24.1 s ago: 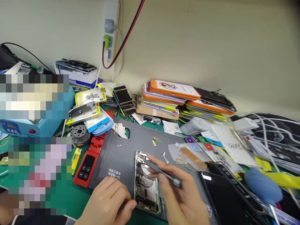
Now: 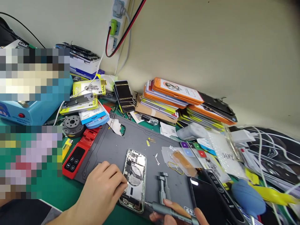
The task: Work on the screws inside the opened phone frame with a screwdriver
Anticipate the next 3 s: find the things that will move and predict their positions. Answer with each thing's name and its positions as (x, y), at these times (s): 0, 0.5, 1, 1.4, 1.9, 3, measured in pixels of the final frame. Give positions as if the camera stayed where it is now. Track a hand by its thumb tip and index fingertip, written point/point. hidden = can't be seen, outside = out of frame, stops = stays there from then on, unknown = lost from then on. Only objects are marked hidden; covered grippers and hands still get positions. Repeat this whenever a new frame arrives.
gray precision screwdriver: hidden hidden (132, 155) (152, 182) (149, 188) (145, 187)
left hand: (122, 178)/(123, 188) (118, 181)/(119, 187) (110, 183)/(116, 188) (115, 191)/(121, 182) (123, 197)/(129, 198) (121, 198)/(126, 200)

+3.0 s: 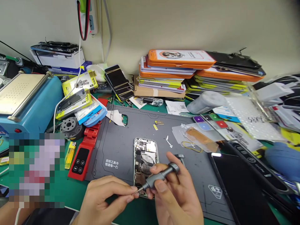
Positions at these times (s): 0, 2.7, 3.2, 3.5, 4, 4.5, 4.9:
gray precision screwdriver: (158, 177) hidden (157, 174) (154, 173) (159, 173) (134, 148) (145, 149)
left hand: (133, 193)/(139, 195) (132, 193)/(137, 173) (122, 180)/(138, 173) (120, 179)/(137, 173) (115, 177)/(125, 183) (116, 179)/(124, 188) (117, 180)/(124, 185)

